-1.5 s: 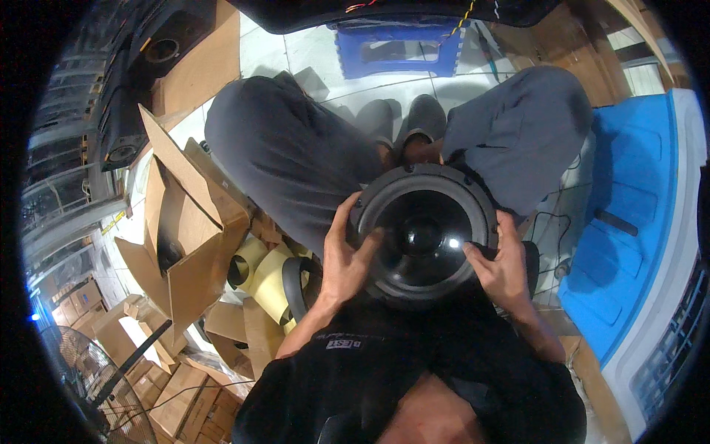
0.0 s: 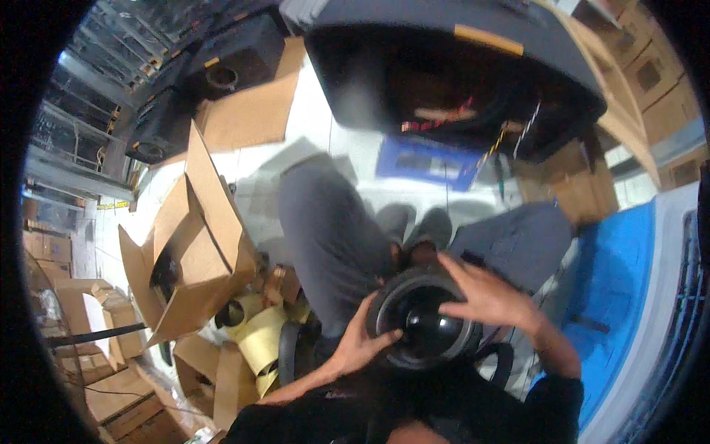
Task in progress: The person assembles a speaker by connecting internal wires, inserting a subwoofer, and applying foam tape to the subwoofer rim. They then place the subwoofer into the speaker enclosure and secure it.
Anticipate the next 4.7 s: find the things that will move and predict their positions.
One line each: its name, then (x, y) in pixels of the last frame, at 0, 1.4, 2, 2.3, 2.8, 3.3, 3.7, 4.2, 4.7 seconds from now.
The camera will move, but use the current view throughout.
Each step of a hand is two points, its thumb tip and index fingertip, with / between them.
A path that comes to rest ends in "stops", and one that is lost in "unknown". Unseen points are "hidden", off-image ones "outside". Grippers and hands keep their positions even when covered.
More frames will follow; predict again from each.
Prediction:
black subwoofer driver: (424, 319) (506, 158) (450, 321) (429, 347) (424, 340) stops
black foam sheet with yellow backing: (264, 339) (264, 339) (264, 339) (264, 339) (268, 339) (244, 334) (231, 322) (219, 273) (228, 234)
left hand: (402, 334)/(386, 292) (508, 295)/(404, 145) (425, 366)/(404, 321) (419, 376)/(400, 329) (277, 342)/(272, 319) (203, 336)/(203, 329) (172, 333)/(172, 320) (161, 287)/(104, 240) (142, 214)/(143, 200)
right hand: (443, 311)/(446, 253) (628, 148)/(624, 123) (509, 299)/(511, 288) (517, 316)/(528, 305) (550, 212)/(548, 195) (475, 171)/(459, 151) (383, 238)/(376, 224) (166, 201)/(171, 194) (146, 192)/(152, 178)

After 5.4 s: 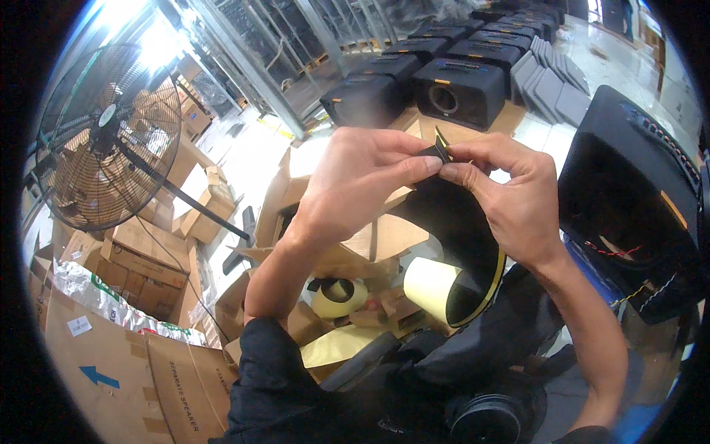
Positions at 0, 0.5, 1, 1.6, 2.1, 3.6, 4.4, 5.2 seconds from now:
black foam sheet with yellow backing: (457, 239) (467, 238) (465, 240) (462, 241) (461, 241) (469, 239) (466, 235) (480, 241)
left hand: (428, 162)/(427, 155) (438, 169)/(438, 158) (442, 165)/(441, 167) (439, 154)/(443, 162) (445, 157)/(452, 168) (463, 166)/(462, 170) (455, 161)/(455, 180) (441, 161)/(431, 151)
right hand: (450, 171)/(453, 154) (457, 172)/(452, 162) (455, 175)/(457, 168) (460, 179)/(467, 169) (469, 182)/(473, 181) (478, 183)/(485, 178) (475, 202)/(482, 184) (477, 183)/(474, 174)

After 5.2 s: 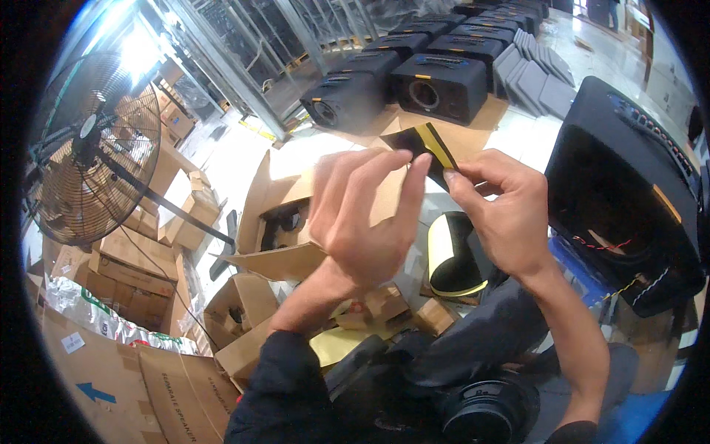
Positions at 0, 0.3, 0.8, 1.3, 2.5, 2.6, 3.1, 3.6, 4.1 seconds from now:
black foam sheet with yellow backing: (457, 239) (456, 234) (467, 227) (472, 230) (478, 225) (479, 227) (482, 221) (475, 229) (471, 234)
black foam tape strip: hidden hidden hidden hidden (460, 150) (464, 157) (470, 163) (470, 176) (473, 179)
left hand: (412, 155)/(398, 145) (419, 147)/(413, 137) (427, 143)/(432, 137) (443, 154)/(448, 144) (442, 154)/(446, 155) (438, 162)/(447, 164) (448, 167)/(458, 167) (452, 184)/(456, 178) (458, 183)/(463, 177)
right hand: (453, 177)/(450, 167) (455, 171)/(450, 156) (466, 161)/(454, 160) (463, 152)/(458, 132) (501, 115)/(492, 123) (517, 106)/(503, 114) (504, 144)/(502, 129) (501, 175)/(498, 169) (503, 182)/(503, 172)

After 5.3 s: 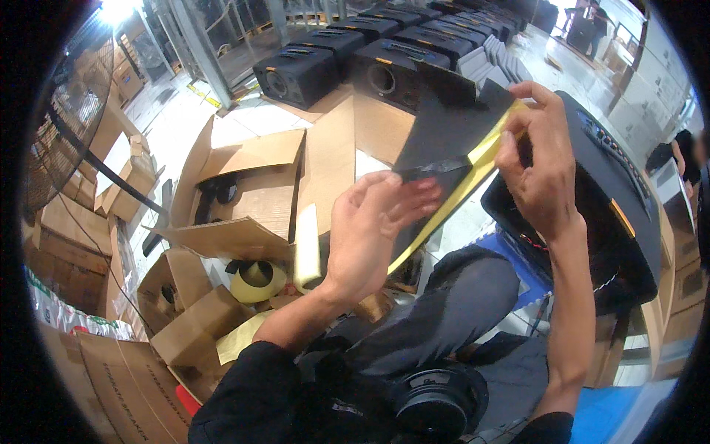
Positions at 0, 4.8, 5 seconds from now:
black subwoofer driver: (438, 401) (402, 410) (388, 416)
black foam sheet with yellow backing: (433, 161) (327, 331) (327, 331)
black foam tape strip: (433, 169) (258, 395) (277, 408)
right hand: (506, 132)/(512, 124) outside/(376, 415) outside/(370, 421)

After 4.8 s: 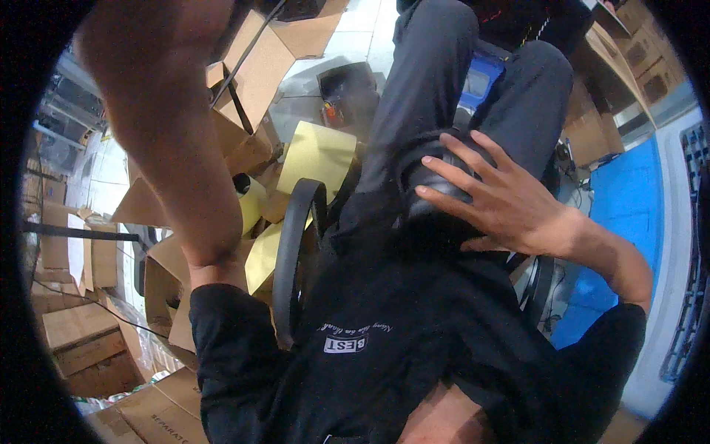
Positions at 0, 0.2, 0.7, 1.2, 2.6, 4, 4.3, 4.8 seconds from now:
black subwoofer driver: (444, 183) (438, 210) (454, 169) (447, 170) (453, 207) stops
black foam tape strip: (244, 55) (275, 93) (259, 119) (249, 95) (364, 56) (407, 139) (412, 147) (340, 93)
right hand: (463, 258)/(422, 197) (458, 270)/(422, 224) (448, 222)/(443, 183) (446, 233)/(454, 151) (463, 232)/(486, 129) unknown

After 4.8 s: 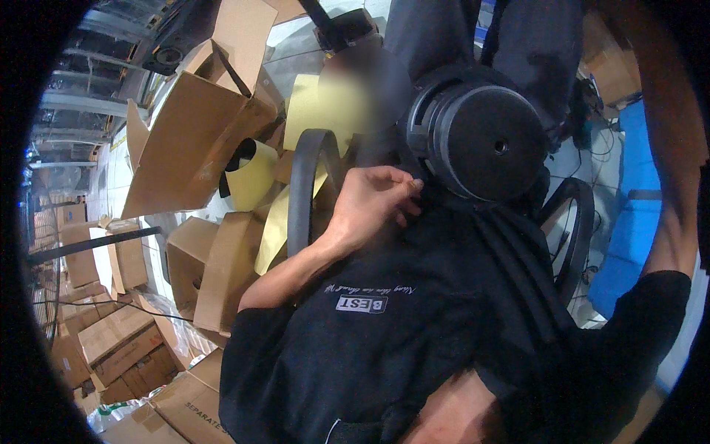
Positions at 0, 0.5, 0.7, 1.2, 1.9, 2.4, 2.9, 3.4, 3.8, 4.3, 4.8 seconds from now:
black foam tape strip: (322, 22) (312, 33) (310, 36) (305, 42) (327, 25) (364, 43) (386, 64) (390, 66) (389, 59) (410, 45) (432, 37)
left hand: (419, 186)/(416, 192) (416, 190)/(414, 196) (418, 191)/(414, 196) (420, 191)/(412, 196) (419, 189)/(394, 174) (420, 189)/(401, 181) (410, 170)/(404, 173) (412, 175)/(401, 159) (406, 162)/(397, 154) (409, 149)/(398, 144) (406, 127)/(398, 126)
right hand: (452, 88)/(454, 66) (449, 76)/(451, 56) (448, 70)/(450, 51) (442, 56)/(447, 38) outside outside unknown

